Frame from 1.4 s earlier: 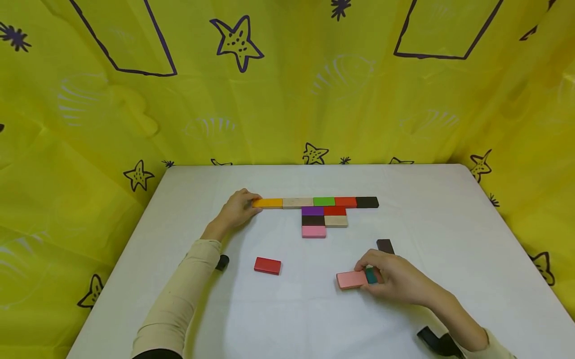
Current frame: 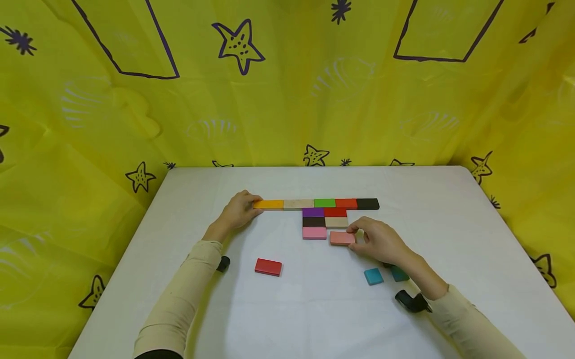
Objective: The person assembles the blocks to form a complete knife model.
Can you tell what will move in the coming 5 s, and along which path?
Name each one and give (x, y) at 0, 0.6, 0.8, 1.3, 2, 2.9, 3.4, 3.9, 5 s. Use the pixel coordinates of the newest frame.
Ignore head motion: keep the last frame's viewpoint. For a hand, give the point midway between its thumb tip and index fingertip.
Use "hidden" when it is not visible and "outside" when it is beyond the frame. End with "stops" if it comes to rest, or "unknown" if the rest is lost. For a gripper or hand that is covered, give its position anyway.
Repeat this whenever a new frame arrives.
dark brown rectangular block: hidden hidden hidden hidden hidden (387, 254) (381, 254) (377, 251) (365, 225)
right hand: (354, 241) (350, 239) (351, 239) (350, 238) (352, 236) (389, 248) (389, 253) (388, 252) (377, 228)

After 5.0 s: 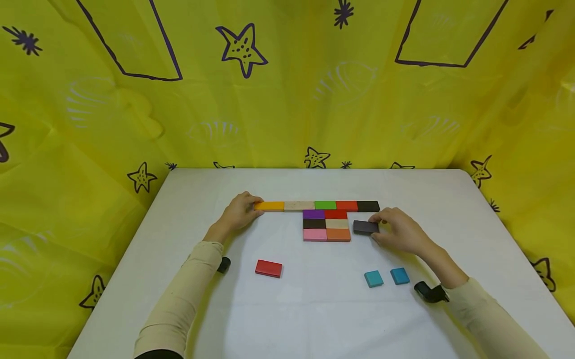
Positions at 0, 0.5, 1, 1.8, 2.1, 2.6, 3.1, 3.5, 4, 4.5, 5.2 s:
dark brown rectangular block: (366, 227) (360, 222) (358, 218) stops
right hand: (377, 230) (371, 225) (370, 220) (370, 219) (369, 219) (370, 218) (352, 227) (330, 237) (307, 250) (289, 267) (280, 273)

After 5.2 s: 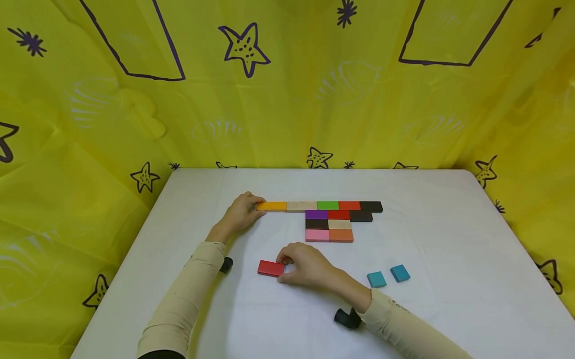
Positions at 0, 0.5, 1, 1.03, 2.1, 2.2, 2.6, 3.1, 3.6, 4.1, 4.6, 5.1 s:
red rectangular block: (271, 268) (279, 269) (296, 257) (298, 256) (338, 237) (341, 235) (356, 231) (365, 230) (364, 229) stops
right hand: (282, 273) (291, 271) (308, 262) (309, 261) (350, 243) (355, 241) (369, 236) (378, 234) (378, 232) (377, 230) (376, 229) (376, 239)

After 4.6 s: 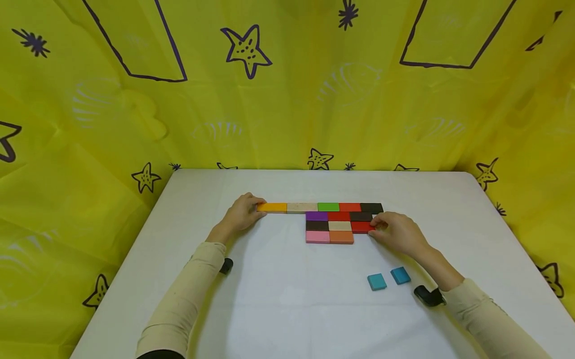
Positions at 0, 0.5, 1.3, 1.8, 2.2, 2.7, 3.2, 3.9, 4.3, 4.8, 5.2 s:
blue square block: (401, 275) (401, 275) (401, 275) (401, 275) (400, 274) (392, 256) (388, 239) (383, 225) (379, 222) stops
right hand: (377, 231) (377, 240) (396, 269) (403, 278) (404, 277) (396, 260) (392, 241) (387, 226) stops

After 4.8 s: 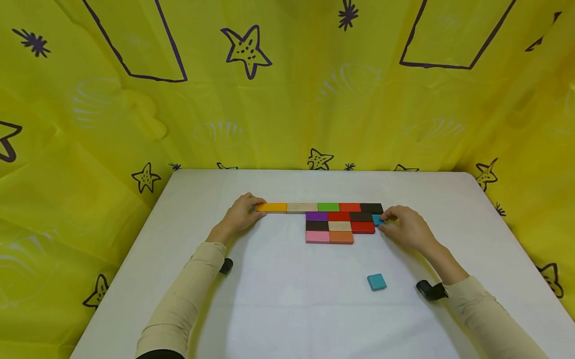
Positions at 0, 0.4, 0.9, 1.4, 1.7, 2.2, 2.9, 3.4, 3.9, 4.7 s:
teal square block: (376, 282) (376, 282) (376, 282) (376, 282) (376, 282) (376, 282) (376, 282) (374, 272) (366, 255) (360, 241)
right hand: (386, 225) (386, 224) (386, 223) (386, 237) (385, 250) (384, 269) (386, 284) (381, 275) (375, 259) (368, 243)

